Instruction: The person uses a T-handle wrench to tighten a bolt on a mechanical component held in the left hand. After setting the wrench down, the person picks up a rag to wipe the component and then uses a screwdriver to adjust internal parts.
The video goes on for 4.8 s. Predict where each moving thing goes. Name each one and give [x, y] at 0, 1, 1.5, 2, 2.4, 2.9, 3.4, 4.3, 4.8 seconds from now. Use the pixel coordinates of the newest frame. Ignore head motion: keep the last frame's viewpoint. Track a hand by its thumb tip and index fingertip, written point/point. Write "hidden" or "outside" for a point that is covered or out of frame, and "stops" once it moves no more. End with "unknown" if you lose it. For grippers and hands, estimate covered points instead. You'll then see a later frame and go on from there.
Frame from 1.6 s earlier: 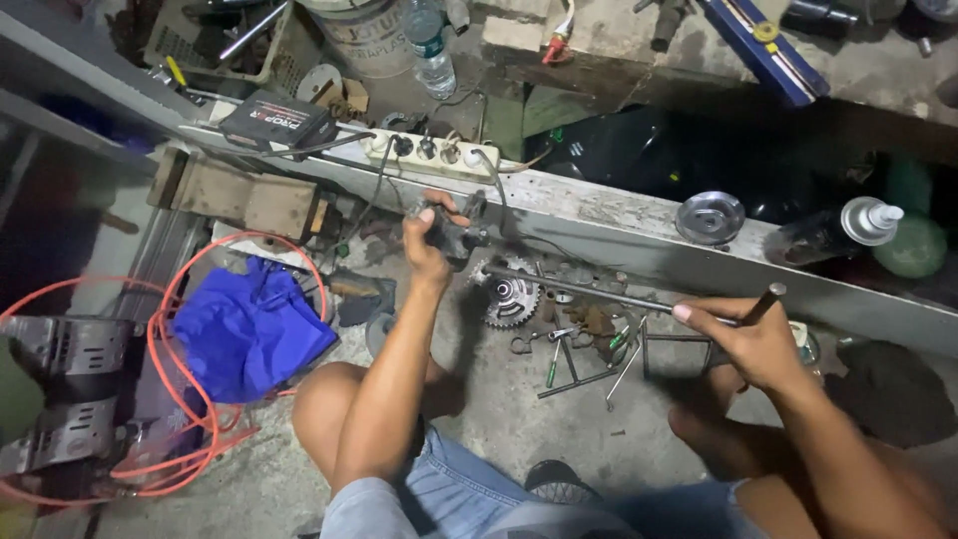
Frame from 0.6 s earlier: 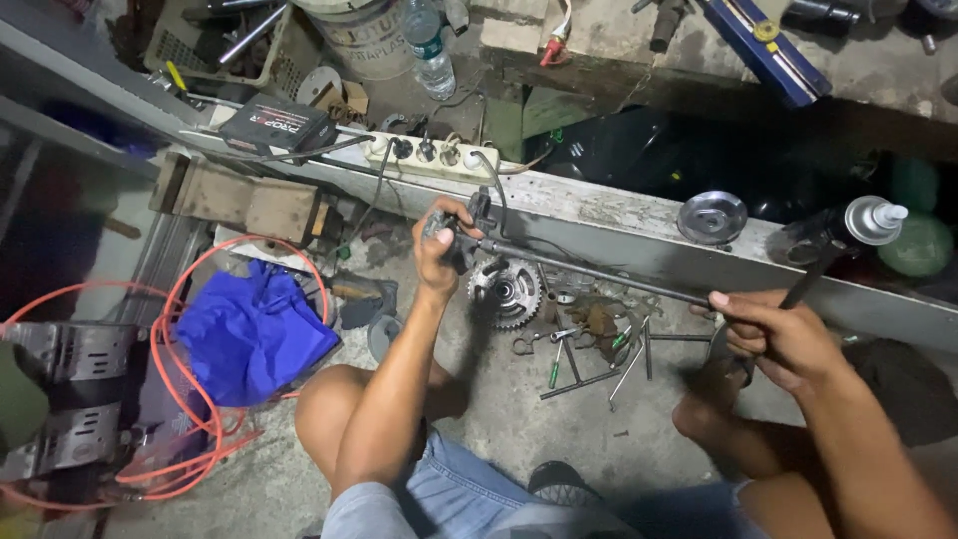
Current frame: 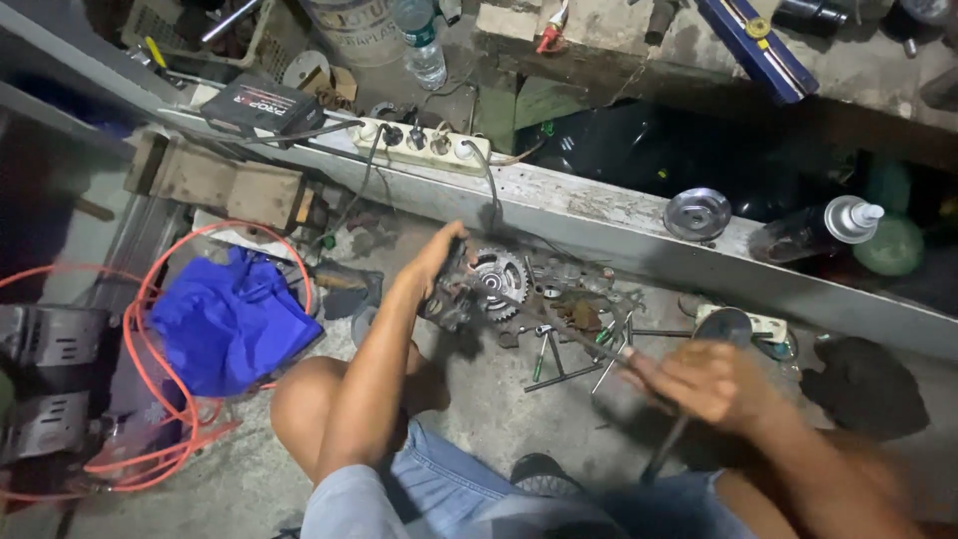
T-handle socket wrench: [599, 349] [624, 281] [621, 275] [614, 324] [631, 308] [610, 281] [607, 267] stops
rusty steering stem with bracket: [449, 273] [435, 234] [438, 235] [442, 255] [438, 241] [428, 236] [424, 230] [418, 225] [425, 232]
gray metal triple clamp: [454, 307] [471, 208] [473, 202] [449, 284] [458, 272] [466, 210] [461, 199] [484, 204] [468, 202]
left hand: [468, 237]/[476, 252] [423, 222]/[447, 211] [429, 227]/[454, 211] [446, 201]/[463, 229] [430, 199]/[454, 216] [408, 223]/[431, 211] [406, 221]/[430, 206] [387, 213]/[425, 205] [407, 224]/[436, 210]
right hand: [640, 375]/[634, 364] [694, 294]/[699, 285] [699, 291]/[731, 312] [654, 349]/[655, 337] [675, 336]/[686, 318] [683, 294]/[713, 322] [684, 277]/[726, 306] [685, 278]/[709, 303] [687, 289]/[718, 312]

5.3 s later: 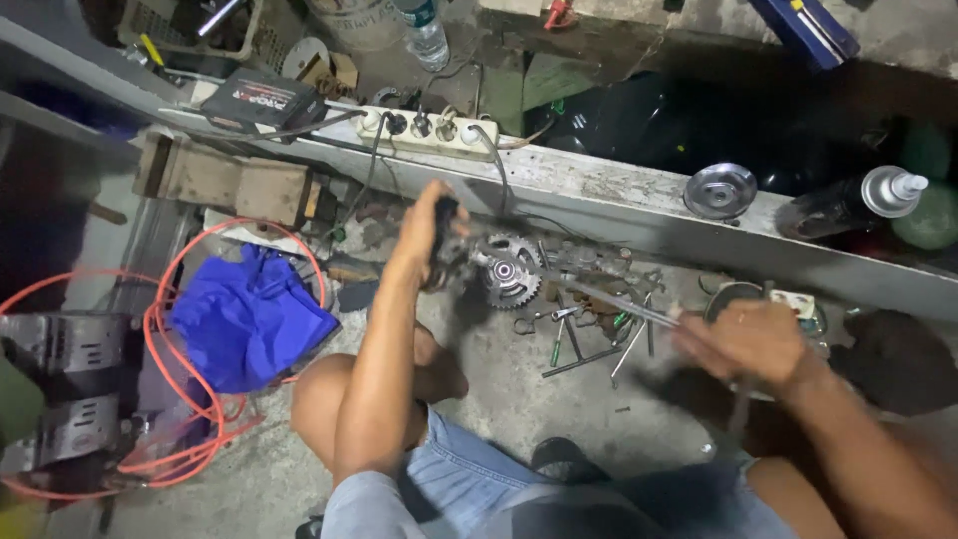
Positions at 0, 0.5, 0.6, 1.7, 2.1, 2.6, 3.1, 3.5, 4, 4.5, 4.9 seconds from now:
T-handle socket wrench: [629, 307] [656, 272] [640, 271] [609, 267] [603, 274] [601, 288] [616, 314] [625, 317] [673, 266] [622, 278] [619, 280]
rusty steering stem with bracket: [445, 232] [410, 222] [402, 224] [414, 230] [416, 230] [420, 238] [431, 243] [437, 239] [409, 228] [421, 235] [418, 238]
gray metal triple clamp: [449, 266] [441, 215] [442, 207] [462, 189] [452, 187] [455, 197] [451, 282] [451, 285] [447, 222] [470, 196] [468, 197]
left hand: [442, 185]/[465, 214] [385, 197]/[403, 186] [382, 204]/[404, 190] [381, 223]/[416, 205] [403, 230]/[427, 210] [407, 232]/[433, 215] [423, 197]/[455, 224] [432, 182]/[463, 223] [380, 200]/[405, 192] [395, 223]/[432, 209] [392, 230]/[431, 211]
right hand: [680, 325]/[682, 319] [714, 289]/[717, 282] [707, 287]/[709, 284] [688, 280]/[680, 287] [685, 292]/[683, 310] [669, 305]/[665, 322] [673, 339]/[685, 328] [718, 334]/[695, 334] [728, 293]/[732, 278] [704, 299]/[701, 305] [704, 301]/[733, 325]

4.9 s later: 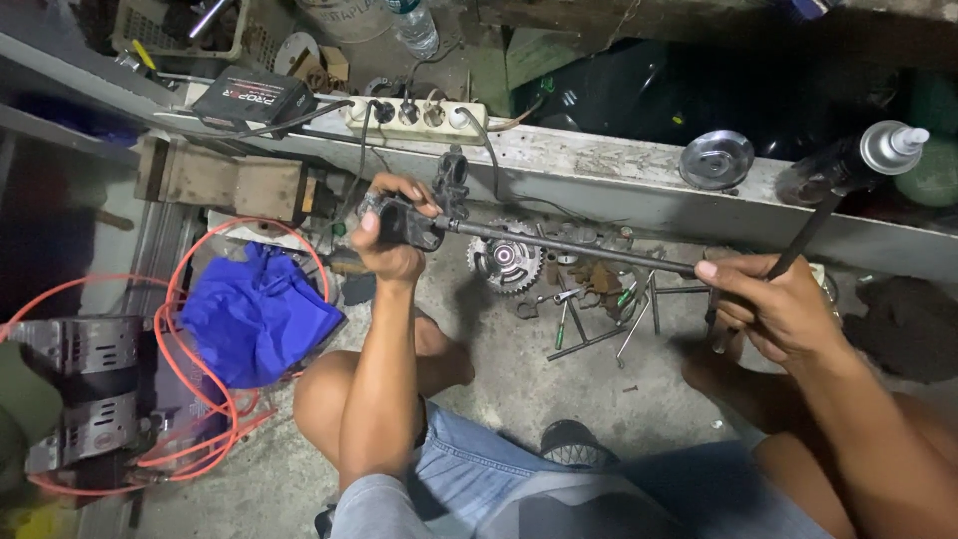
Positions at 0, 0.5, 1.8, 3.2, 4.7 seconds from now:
T-handle socket wrench: [614, 256] [612, 259] [550, 307] [566, 307] [562, 314]
rusty steering stem with bracket: [404, 223] [405, 228] [400, 234] [454, 231] [469, 245]
left hand: [377, 217]/[416, 196] [379, 219]/[418, 201] [407, 170]/[419, 198] [482, 221]/[487, 224] [498, 240]/[504, 235]
right hand: [700, 272]/[730, 295] [701, 276]/[730, 294] [656, 473]/[608, 316] [610, 348]/[606, 335] [589, 345]/[588, 343]

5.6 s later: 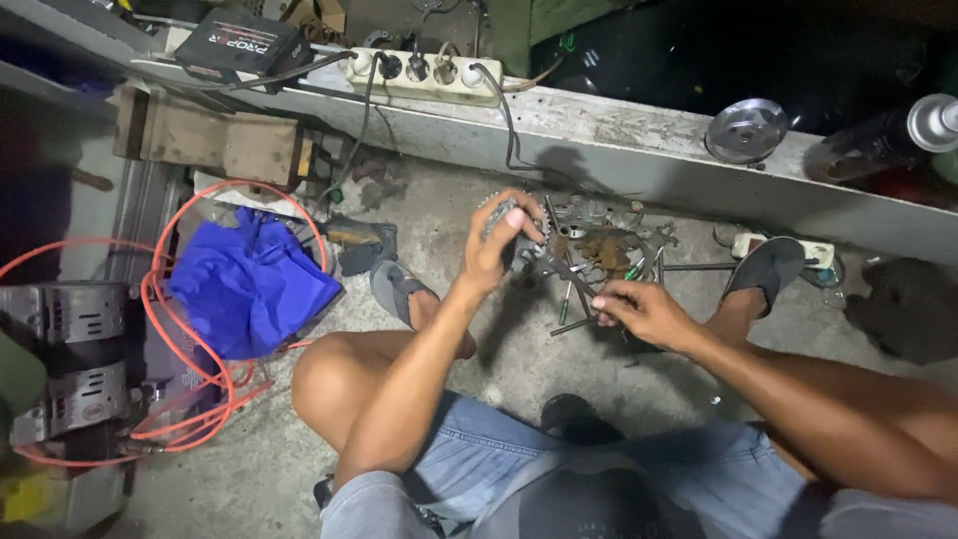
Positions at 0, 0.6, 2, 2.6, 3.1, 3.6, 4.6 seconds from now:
T-handle socket wrench: [587, 292] [620, 286] [635, 285] [627, 301] [637, 286] [661, 274] [658, 287]
rusty steering stem with bracket: [504, 223] [520, 241] [533, 256] [543, 281] [533, 253] [513, 252] [507, 298]
gray metal triple clamp: [524, 258] [527, 269] [539, 288] [575, 302] [568, 281] [573, 270] [573, 307]
left hand: [521, 212]/[538, 215] [546, 229]/[566, 217] [554, 257]/[551, 248] [569, 263]/[565, 266] [563, 255]/[529, 234] [537, 247]/[516, 239] [506, 291]/[500, 282]
right hand: [600, 300]/[595, 307] [597, 293]/[602, 289] [596, 281]/[597, 248] [594, 295]/[588, 285] [603, 277]/[599, 265] [617, 259]/[609, 248] [635, 253]/[634, 252]

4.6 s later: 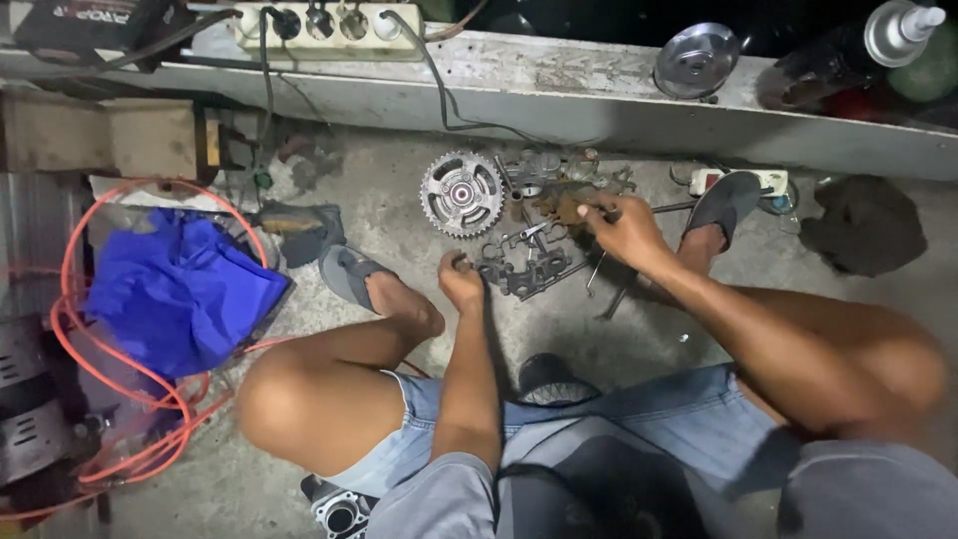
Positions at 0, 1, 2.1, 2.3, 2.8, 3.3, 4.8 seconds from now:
T-handle socket wrench: [614, 240] [584, 190] [629, 196] stops
rusty steering stem with bracket: [465, 266] [487, 258] [502, 215] [523, 213] [526, 195] [515, 192] [491, 188]
gray metal triple clamp: [527, 275] [525, 260] [579, 369] stops
dirty yellow-brown rag: [576, 205] [576, 205] [587, 229] [577, 225] [603, 226] [777, 319] [660, 209]
left hand: [463, 260]/[457, 251] [489, 258]/[476, 246] [516, 252]/[501, 273] [519, 258]/[499, 277] [504, 245]/[491, 262] [514, 195]/[498, 208] [451, 181]/[433, 183]
right hand: [587, 207]/[587, 206] [601, 191]/[626, 156] [590, 196]/[592, 201] [585, 174]/[572, 174] [598, 157]/[589, 160] [614, 179]/[618, 167] [643, 229]/[638, 141]

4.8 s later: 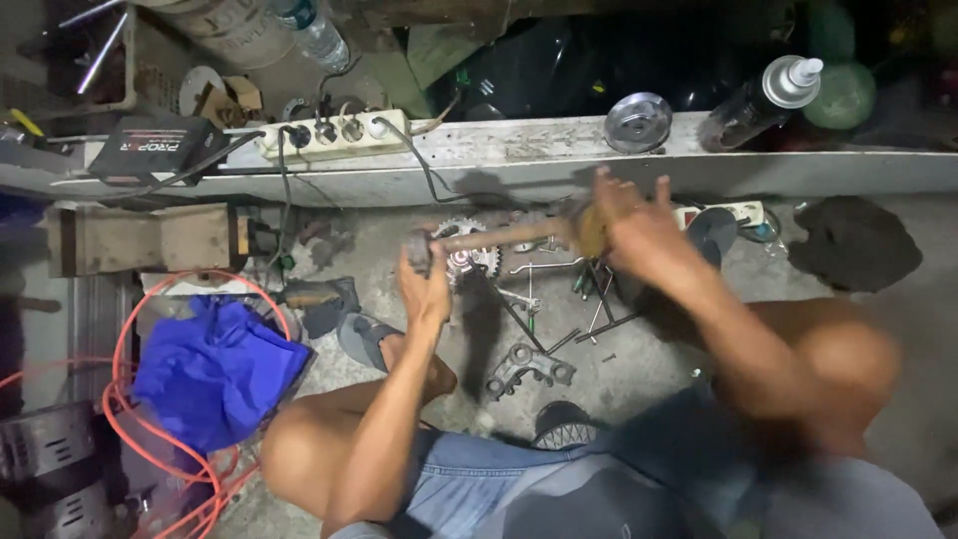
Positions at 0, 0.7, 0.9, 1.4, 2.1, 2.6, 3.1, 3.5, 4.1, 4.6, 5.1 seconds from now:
rusty steering stem with bracket: [479, 240] [469, 258] [473, 252] [470, 249] [484, 287] [473, 258] [462, 271] [480, 283] [468, 283] [392, 284] [384, 254]
dirty yellow-brown rag: [587, 232] [523, 285] [594, 266] [488, 287] [501, 289] [553, 219] [505, 274] [486, 288] [541, 262] [535, 244] [535, 244]
left hand: [441, 237]/[430, 242] [477, 249]/[450, 206] [411, 232]/[407, 246] [503, 304]/[482, 280] [506, 312]/[479, 255] [441, 255]/[441, 264] [414, 247]/[477, 237] [436, 236]/[480, 240] [439, 252]/[456, 279] [363, 253]/[374, 260] [382, 247]/[380, 238]
right hand: [623, 261]/[602, 186] [565, 295]/[509, 263] [623, 271]/[593, 230] [518, 289]/[477, 253] [526, 310]/[504, 287] [555, 249]/[566, 212] [527, 305]/[502, 290] [526, 305]/[504, 285] [494, 279]/[490, 276] [388, 290]/[404, 280] [396, 255]/[391, 241]

